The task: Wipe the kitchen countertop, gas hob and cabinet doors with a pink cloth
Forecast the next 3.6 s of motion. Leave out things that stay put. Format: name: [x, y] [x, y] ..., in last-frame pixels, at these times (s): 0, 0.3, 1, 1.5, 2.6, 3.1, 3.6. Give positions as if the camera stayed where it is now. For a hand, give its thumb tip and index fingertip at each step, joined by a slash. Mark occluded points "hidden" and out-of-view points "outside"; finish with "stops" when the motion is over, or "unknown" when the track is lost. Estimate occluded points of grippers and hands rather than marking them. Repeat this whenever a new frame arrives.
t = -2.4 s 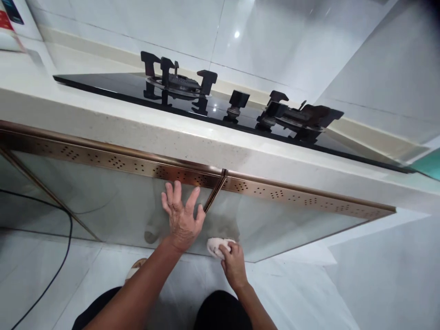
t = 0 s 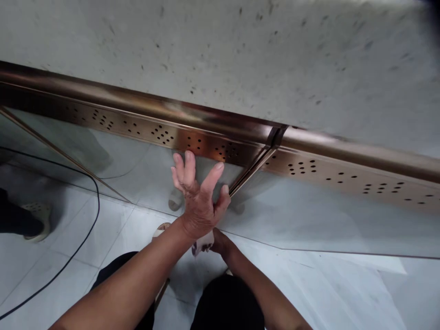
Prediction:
pink cloth: hidden hidden [221, 272] [200, 254] [187, 238] [203, 260] [201, 245]
left hand: [221, 188]/[220, 161] [215, 192]/[221, 170] [214, 234]/[214, 245] [192, 238]/[197, 231] [183, 219]/[182, 195] [191, 234]/[195, 232] [181, 222]/[182, 228]

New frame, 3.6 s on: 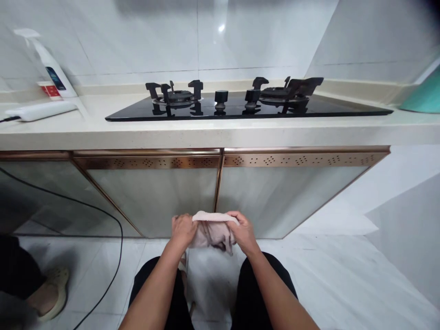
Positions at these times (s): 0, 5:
pink cloth: [212, 230] [300, 215]
left hand: [195, 220]/[197, 226] [222, 185]/[208, 170]
right hand: [227, 220]/[225, 217] [309, 203]/[308, 202]

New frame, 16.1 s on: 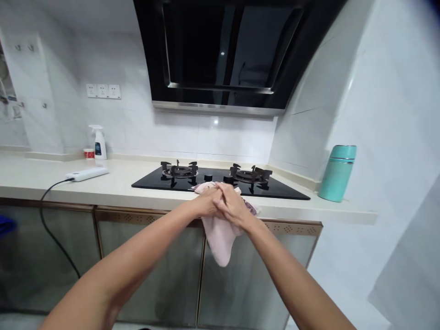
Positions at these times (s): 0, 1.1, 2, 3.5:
pink cloth: [222, 227] [275, 222] [238, 213] [281, 216]
left hand: [228, 215]/[232, 195] [167, 190]/[166, 187] [167, 189]/[168, 189] [165, 189]/[168, 190]
right hand: [216, 200]/[215, 183] [281, 205]/[283, 198] [227, 193]/[234, 198] [270, 188]/[274, 198]

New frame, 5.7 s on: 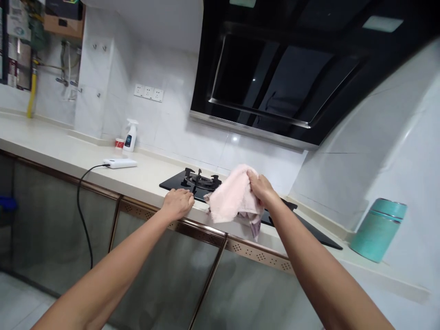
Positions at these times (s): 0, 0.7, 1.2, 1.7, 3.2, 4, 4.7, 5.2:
pink cloth: hidden [243, 221] [215, 216] [122, 183] [218, 217] [195, 210] [240, 224] [239, 224]
left hand: [191, 198]/[191, 198] [250, 211]/[249, 199] [237, 220]/[234, 211] [149, 180]/[144, 174] [230, 229]/[232, 216] [206, 219]/[207, 207] [261, 235]/[258, 215] [254, 224]/[243, 205]

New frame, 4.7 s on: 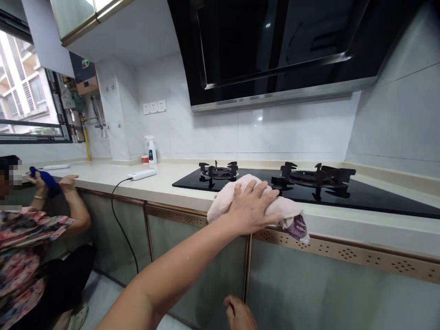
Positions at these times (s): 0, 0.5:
left hand: [285, 215]/[279, 192] [274, 204]/[259, 184]

